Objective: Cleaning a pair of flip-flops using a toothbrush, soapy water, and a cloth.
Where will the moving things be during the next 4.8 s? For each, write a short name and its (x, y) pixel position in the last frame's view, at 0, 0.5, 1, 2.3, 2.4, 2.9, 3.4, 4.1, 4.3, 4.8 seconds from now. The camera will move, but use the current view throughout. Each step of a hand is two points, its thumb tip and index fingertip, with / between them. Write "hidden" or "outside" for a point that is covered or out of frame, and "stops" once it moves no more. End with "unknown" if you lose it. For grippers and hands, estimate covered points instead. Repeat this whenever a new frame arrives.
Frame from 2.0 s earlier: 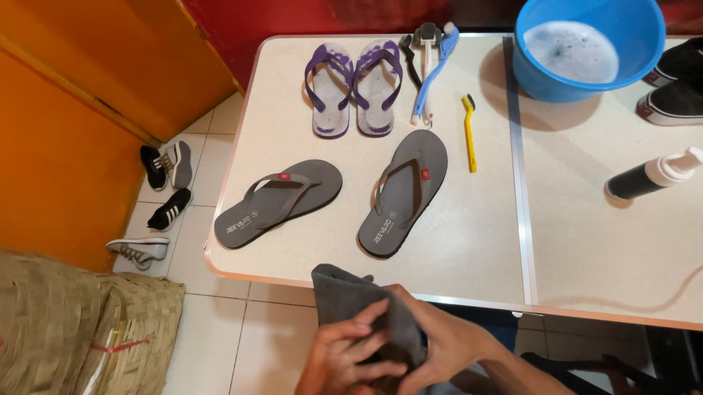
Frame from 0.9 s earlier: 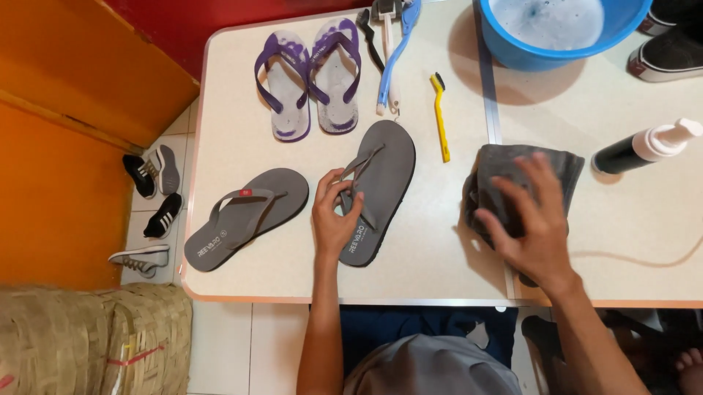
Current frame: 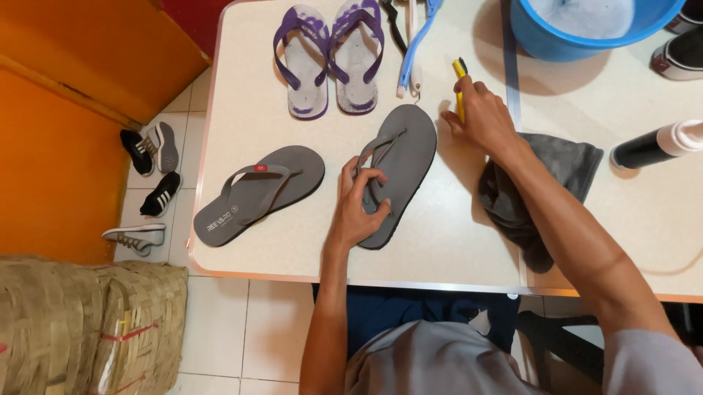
gray flip-flop: (397, 177) (391, 174) (395, 175) (400, 165) (397, 167) (409, 182) (408, 184) (408, 185) (410, 186) (412, 195)
yellow toothbrush: (460, 97) (478, 98) (448, 142) (512, 97) (572, 50) (699, 149) (536, 218) (477, 222) (480, 210) (670, 132)
black and white pump bottle: (659, 146) (659, 146) (659, 146) (659, 146) (659, 146) (662, 147) (513, 192) (454, 210) (458, 197) (676, 116)
left hand: (387, 203)/(383, 182) (377, 200)/(384, 172) (381, 198)/(384, 166) (407, 204)/(399, 200) (407, 205)/(401, 204) (397, 213)/(397, 215) (402, 216)/(402, 220) (405, 213)/(402, 221) (405, 214)/(402, 220) (400, 220)/(402, 224)
right hand: (451, 118)/(458, 92) (484, 129)/(472, 89) (448, 145)/(427, 137) (514, 103)/(508, 84) (576, 69)/(571, 54) (627, 137)/outside (495, 212)/(520, 163) (445, 224)/(430, 191) (446, 209)/(441, 169) (643, 100)/outside

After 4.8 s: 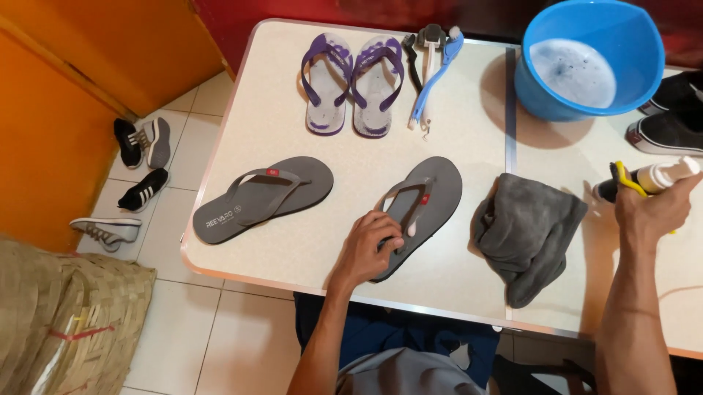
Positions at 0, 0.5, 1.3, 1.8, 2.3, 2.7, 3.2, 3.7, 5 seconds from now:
yellow toothbrush: (639, 193) (517, 241) (476, 203) (480, 198) (468, 218) (478, 201) (491, 194) (487, 219) (477, 212)
left hand: (400, 239)/(401, 243) (403, 238)/(400, 244) (407, 238)/(402, 245) (409, 241)/(402, 246) (403, 240)/(400, 247) (405, 241)/(401, 245) (410, 246)/(406, 236) (428, 194)/(449, 189) (433, 185)/(449, 178)
right hand: (619, 163)/(680, 173) (507, 241)/(502, 234) (449, 217)/(442, 218) (450, 214)/(446, 214) (439, 222)/(436, 221) (444, 220)/(442, 221) (457, 201)/(454, 198) (466, 218)/(452, 211) (450, 229)/(437, 221)

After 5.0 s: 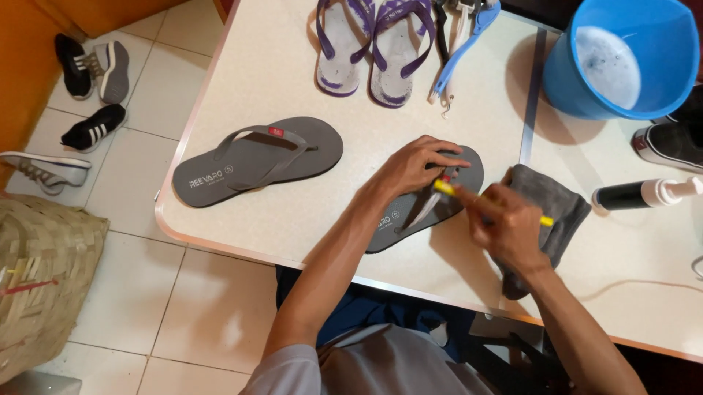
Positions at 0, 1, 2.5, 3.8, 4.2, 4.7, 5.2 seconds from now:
yellow toothbrush: (493, 204) (493, 199) (663, 81) (495, 171) (482, 176) (475, 173) (469, 179)
left hand: (446, 168)/(465, 163) (444, 169)/(465, 162) (440, 151)/(457, 145) (436, 168)/(457, 150) (441, 168)/(457, 151) (436, 167)/(456, 152) (435, 166)/(456, 151)
right hand: (461, 218)/(448, 208) (466, 210)/(455, 207) (652, 86)/(643, 70) (465, 186)/(457, 189) (449, 198)/(448, 200) (442, 196)/(442, 199) (439, 197)/(437, 197)

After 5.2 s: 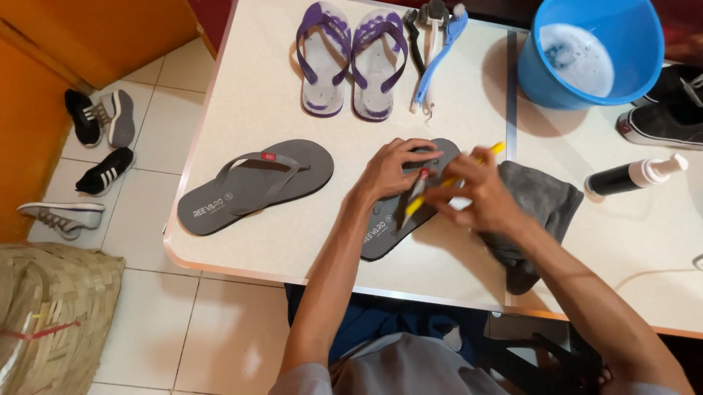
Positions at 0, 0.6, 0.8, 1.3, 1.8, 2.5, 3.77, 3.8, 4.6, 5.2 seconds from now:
dark gray cloth: (527, 219) (527, 219) (527, 219) (522, 223) (487, 205) (476, 235) (479, 235) (481, 233) (497, 235) (492, 229)
yellow toothbrush: (455, 179) (519, 151) (554, 171) (554, 186) (452, 203) (424, 258) (429, 238) (434, 232) (536, 212) (495, 214)
right hand: (428, 199)/(426, 200) (481, 163)/(480, 153) (533, 163)/(535, 152) (521, 181)/(540, 171) (438, 194)/(440, 177) (414, 247)/(403, 235) (414, 235)/(409, 233) (422, 225)/(415, 221) (517, 210)/(513, 183) (481, 220)/(480, 191)

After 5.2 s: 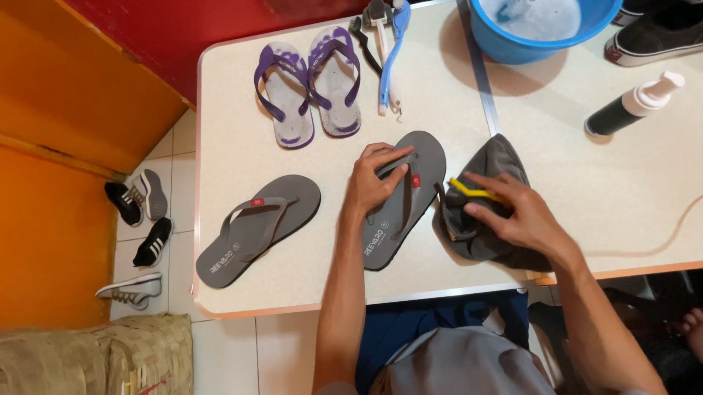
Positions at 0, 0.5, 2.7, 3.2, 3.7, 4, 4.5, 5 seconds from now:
yellow toothbrush: (489, 195) (512, 174) (512, 174) (526, 152) (454, 142) (446, 148) (454, 154) (458, 140)
black and white pump bottle: (631, 106) (631, 106) (609, 131) (603, 133) stops
right hand: (471, 208)/(464, 178) (549, 157)/(569, 128) (583, 120)/(671, 104) (512, 155)/(506, 148) (435, 164)/(437, 164) (436, 169)/(430, 169) (442, 164)/(436, 160) (441, 152)/(437, 150)

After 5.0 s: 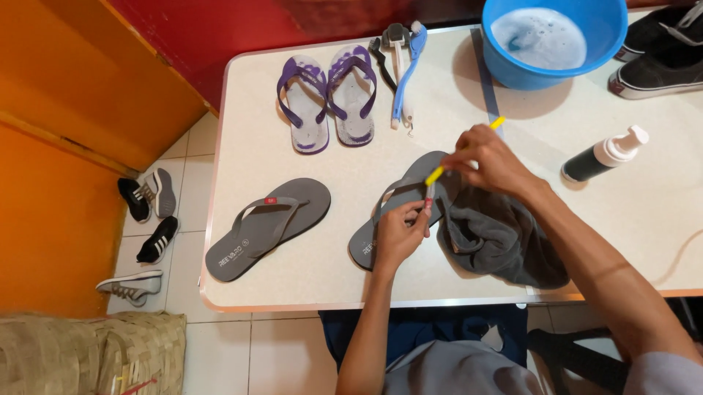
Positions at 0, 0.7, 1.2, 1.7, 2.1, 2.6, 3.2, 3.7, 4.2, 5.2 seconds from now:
gray flip-flop: (402, 205) (409, 208) stops
yellow toothbrush: (465, 151) (462, 158) (444, 160) (438, 162) (474, 132) (468, 130) (466, 145) (458, 152) (462, 163) (462, 142)
left hand: (426, 209)/(425, 205) (399, 183)/(400, 175) (400, 195)/(405, 178) (400, 194)/(405, 170) (398, 195)/(401, 168) (399, 194)/(406, 177) (429, 198)/(403, 166) (442, 209)/(398, 159) (409, 194)/(398, 163) (400, 192)/(389, 156)
right hand: (448, 162)/(445, 160) (437, 165)/(433, 161) (424, 174)/(421, 170) (427, 172)/(422, 168) (442, 152)/(438, 148) (440, 147)/(439, 145) (444, 165)/(445, 163) (442, 169)/(439, 165) (430, 171)/(430, 168) (434, 154)/(435, 154)

